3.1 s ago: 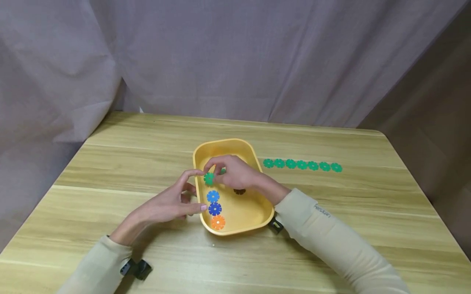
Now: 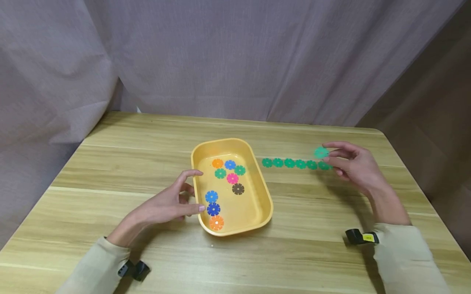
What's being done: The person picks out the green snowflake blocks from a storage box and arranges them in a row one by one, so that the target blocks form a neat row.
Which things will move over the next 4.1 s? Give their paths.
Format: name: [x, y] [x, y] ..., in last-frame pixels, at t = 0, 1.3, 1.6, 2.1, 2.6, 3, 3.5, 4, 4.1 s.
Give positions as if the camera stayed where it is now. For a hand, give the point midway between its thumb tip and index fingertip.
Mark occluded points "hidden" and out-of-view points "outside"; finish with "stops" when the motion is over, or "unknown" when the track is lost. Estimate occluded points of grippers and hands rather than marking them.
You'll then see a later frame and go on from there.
green snowflake block: [321, 153] [347, 158] [349, 160] [349, 166] [347, 167] [348, 167] [348, 167] hidden hidden
right hand: [328, 153] [355, 158] [356, 160] [355, 164] [354, 165] [354, 166] [353, 157] [310, 152] [303, 152]

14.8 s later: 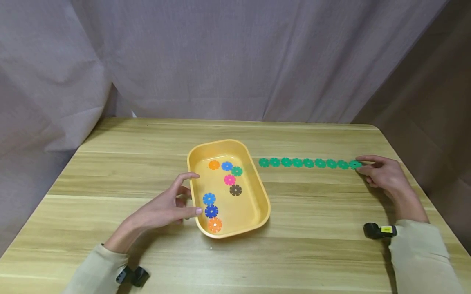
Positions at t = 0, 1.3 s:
right hand: [361, 163] [309, 138]

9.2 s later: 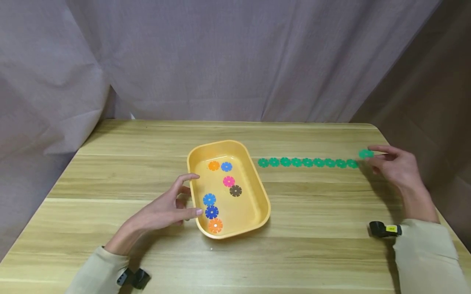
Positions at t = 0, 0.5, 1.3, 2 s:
green snowflake block: [366, 154] [369, 164] [364, 163] [364, 164]

